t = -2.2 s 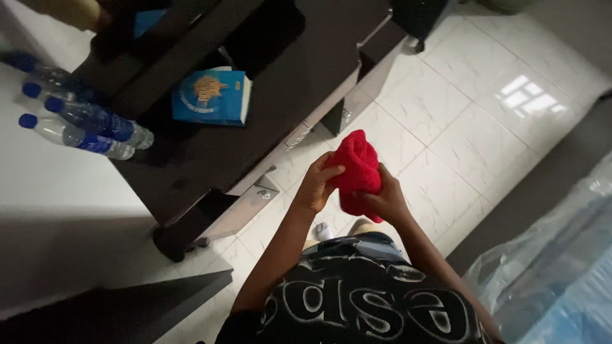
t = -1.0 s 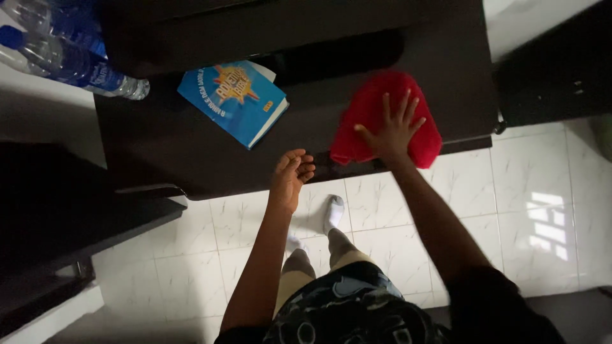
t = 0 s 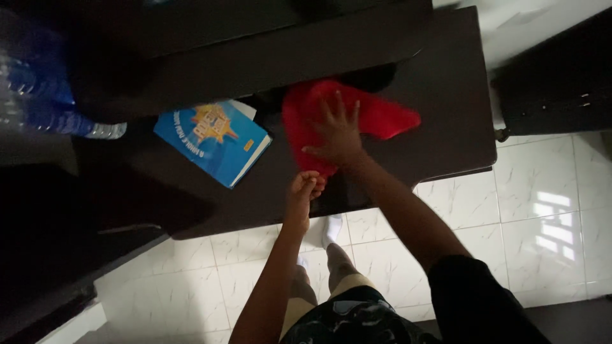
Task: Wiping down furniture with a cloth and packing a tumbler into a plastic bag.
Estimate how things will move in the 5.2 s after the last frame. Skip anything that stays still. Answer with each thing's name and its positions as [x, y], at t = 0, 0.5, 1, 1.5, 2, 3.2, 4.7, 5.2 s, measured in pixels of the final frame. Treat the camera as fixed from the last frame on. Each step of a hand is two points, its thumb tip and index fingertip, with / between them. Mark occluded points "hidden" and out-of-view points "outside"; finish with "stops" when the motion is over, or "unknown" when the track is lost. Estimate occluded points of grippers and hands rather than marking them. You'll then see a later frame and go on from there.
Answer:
red cloth: [335, 117] [454, 61] [436, 132] [333, 185] [367, 146] stops
blue Adventure Bible book: [215, 139] [215, 139] [215, 139] [215, 139] [214, 137] [210, 171] [192, 181] [208, 174]
left hand: [314, 177]/[318, 174] [328, 176]/[331, 175] [317, 178]/[320, 176] [288, 181]/[292, 179] [222, 171]/[208, 165] [228, 207]/[215, 187] [157, 201]/[156, 199] [205, 199]/[188, 180]
right hand: [305, 152]/[312, 118] [421, 72]/[450, 39] [399, 136]/[435, 125] [325, 191]/[325, 183] [368, 132]/[375, 119] [258, 194]/[257, 188] [252, 194]/[260, 192] [257, 186]/[264, 182]

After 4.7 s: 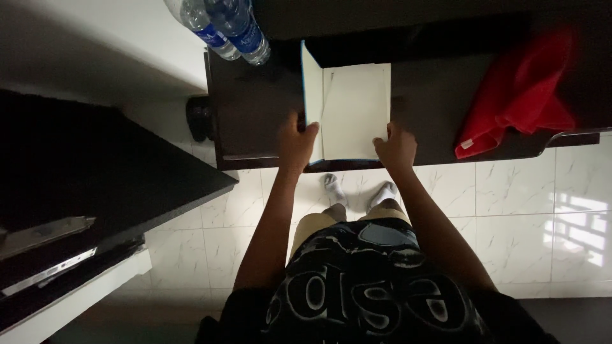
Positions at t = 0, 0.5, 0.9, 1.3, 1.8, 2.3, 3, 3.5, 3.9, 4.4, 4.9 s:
red cloth: [516, 96] [516, 96] [516, 96] [516, 96] [529, 66] [452, 66] [403, 72] [364, 63] [307, 94] [234, 119] [361, 101]
blue Adventure Bible book: [346, 112] [356, 109] [357, 115] [359, 122] [339, 139] [347, 148] [310, 164] [276, 174] [257, 187] [238, 207] [264, 207]
left hand: [313, 126]/[308, 125] [349, 133]/[334, 113] [350, 132]/[338, 119] [344, 143]/[341, 124] [322, 163]/[320, 150] [333, 172]/[329, 156] [298, 188]/[298, 171] [266, 199]/[271, 180] [247, 213]/[249, 193] [229, 231]/[230, 209] [251, 231]/[254, 211]
right hand: [378, 139]/[387, 136] [386, 130]/[392, 127] [385, 135]/[388, 133] [429, 128]/[435, 118] [488, 70]/[524, 26] [482, 39]/[512, 9] [378, 101]/[386, 74] [336, 72]/[350, 48] [290, 122]/[293, 100] [237, 149]/[224, 124] [338, 131]/[345, 103]

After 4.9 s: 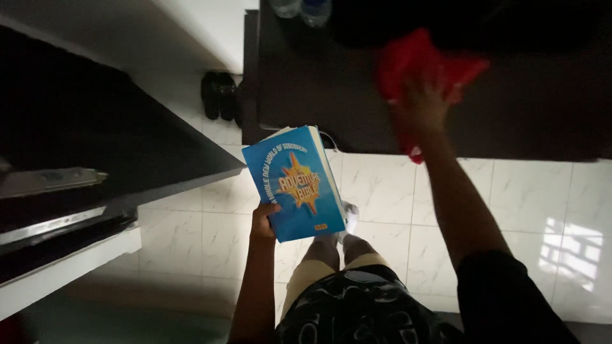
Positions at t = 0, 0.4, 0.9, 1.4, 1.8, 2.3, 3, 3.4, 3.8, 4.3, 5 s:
red cloth: [423, 76] [423, 123] [484, 112] [403, 118] [417, 112] [446, 111] [312, 108] [452, 96] [499, 129] [372, 142] [407, 90]
blue Adventure Bible book: [295, 183] [315, 192] [330, 189] [325, 187] [318, 183] [310, 178] [296, 184] [316, 186] [325, 186] [324, 190] [306, 172]
left hand: [277, 209]/[280, 188] [297, 218]/[299, 196] [311, 213]/[313, 194] [308, 211]/[309, 192] [301, 208]/[302, 190] [294, 203]/[296, 187] [281, 212]/[283, 191] [299, 211]/[304, 194] [309, 213]/[312, 194] [308, 214]/[308, 195] [286, 197]/[288, 176]
right hand: [387, 109]/[400, 80] [404, 148]/[404, 130] [498, 119]/[509, 104] [396, 146]/[403, 113] [402, 137]/[409, 113] [417, 128]/[437, 104] [315, 139]/[305, 116] [427, 121]/[445, 95] [466, 141]/[503, 126] [368, 164]/[362, 140] [384, 102]/[398, 79]

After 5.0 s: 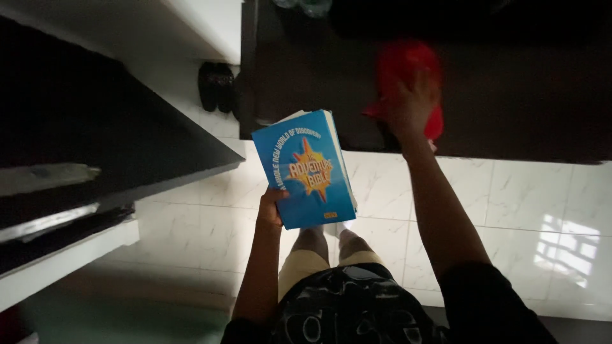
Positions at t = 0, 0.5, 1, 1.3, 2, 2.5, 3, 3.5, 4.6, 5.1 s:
red cloth: [409, 88] [357, 150] [438, 123] [525, 104] [525, 104] [525, 104] [525, 104] [525, 104] [525, 104] [507, 109]
blue Adventure Bible book: [304, 170] [276, 149] [338, 125] [348, 108] [384, 83] [414, 43] [411, 42] [414, 38] stops
left hand: [284, 195]/[286, 174] [250, 168]/[258, 152] [309, 139]/[316, 119] [325, 119]/[331, 106] [372, 86]/[367, 80] [398, 70]/[380, 26] [385, 72]/[393, 22] [387, 79]/[393, 28] [327, 136]/[327, 105] [305, 150]/[303, 124]
right hand: [386, 99]/[400, 77] [333, 126]/[331, 116] [393, 120]/[401, 106] [410, 102]/[392, 119] [420, 79]/[409, 93] [453, 26]/[445, 45] [436, 43]/[446, 42] [398, 84]/[460, 22] [374, 124]/[389, 110] [435, 128]/[447, 119]

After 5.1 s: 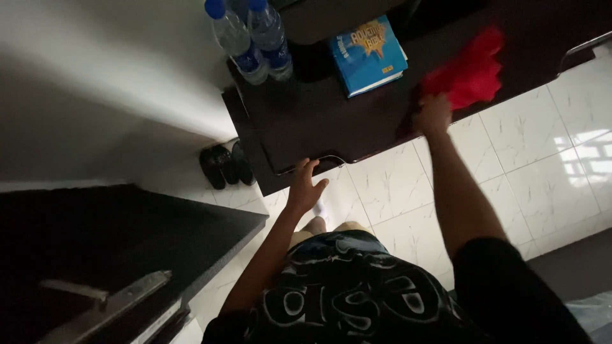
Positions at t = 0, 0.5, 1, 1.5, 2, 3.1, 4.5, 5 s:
red cloth: [466, 75] [358, 149] [432, 238] [418, 242] [287, 258] [242, 129] [328, 195] [327, 176]
left hand: [327, 180]/[315, 161] [344, 202]/[332, 185] [344, 236]/[331, 222] [344, 253]/[334, 239] [298, 263]/[287, 232] [308, 167]/[295, 152] [312, 216]/[328, 210] [295, 199]/[293, 192]
right hand: [418, 114]/[424, 103] [365, 180]/[365, 179] [437, 233]/[431, 217] [412, 234]/[413, 225] [314, 284]/[310, 268] [323, 257]/[325, 253] [324, 253]/[326, 248] [322, 186]/[326, 173]

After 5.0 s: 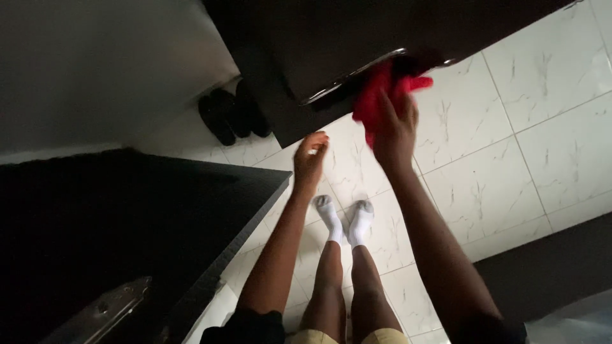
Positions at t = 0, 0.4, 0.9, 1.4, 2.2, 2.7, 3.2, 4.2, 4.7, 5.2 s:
red cloth: [384, 100] [323, 126] [403, 186] [438, 101] [328, 140] [373, 178] [404, 167] [341, 130] [355, 125] [353, 129]
left hand: [331, 144]/[326, 134] [293, 140]/[291, 134] [324, 144]/[322, 140] [343, 136]/[344, 132] [336, 124]/[331, 113] [337, 141]/[338, 130] [392, 168]/[391, 147] [332, 138]/[326, 132] [332, 136]/[318, 133] [331, 142]/[329, 134]
right hand: [373, 119]/[380, 97] [323, 154]/[309, 142] [404, 182]/[396, 161] [442, 115]/[469, 93] [319, 139]/[328, 128] [381, 181]/[375, 157] [398, 179]/[414, 145] [347, 119]/[341, 112] [350, 122]/[363, 114] [365, 111]/[355, 109]

